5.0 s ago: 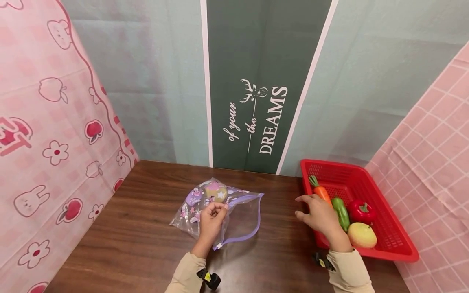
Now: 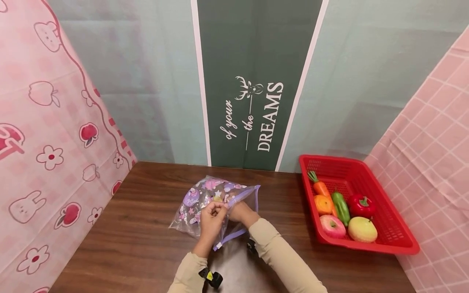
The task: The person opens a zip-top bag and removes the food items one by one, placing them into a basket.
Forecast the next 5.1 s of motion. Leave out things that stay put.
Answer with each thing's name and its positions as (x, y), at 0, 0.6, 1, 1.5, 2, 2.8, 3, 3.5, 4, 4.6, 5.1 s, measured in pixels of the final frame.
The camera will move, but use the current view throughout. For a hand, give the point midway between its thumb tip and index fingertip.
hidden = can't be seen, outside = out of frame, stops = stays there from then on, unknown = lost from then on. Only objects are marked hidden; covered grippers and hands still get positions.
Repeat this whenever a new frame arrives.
pale yellow round pear: (219, 202) (236, 214) (241, 216) (243, 216) (256, 207) (287, 190) (296, 187) (314, 181) (327, 179) (341, 182) (347, 185)
left hand: (230, 209) (229, 207) (230, 207) (230, 207) (230, 208) (233, 210) (236, 212) (241, 215) (242, 219) (242, 222) (243, 227)
right hand: (226, 211) (240, 219) (242, 219) (246, 221) (260, 209) (292, 190) (302, 186) (322, 179) (334, 174) (350, 178) (356, 182)

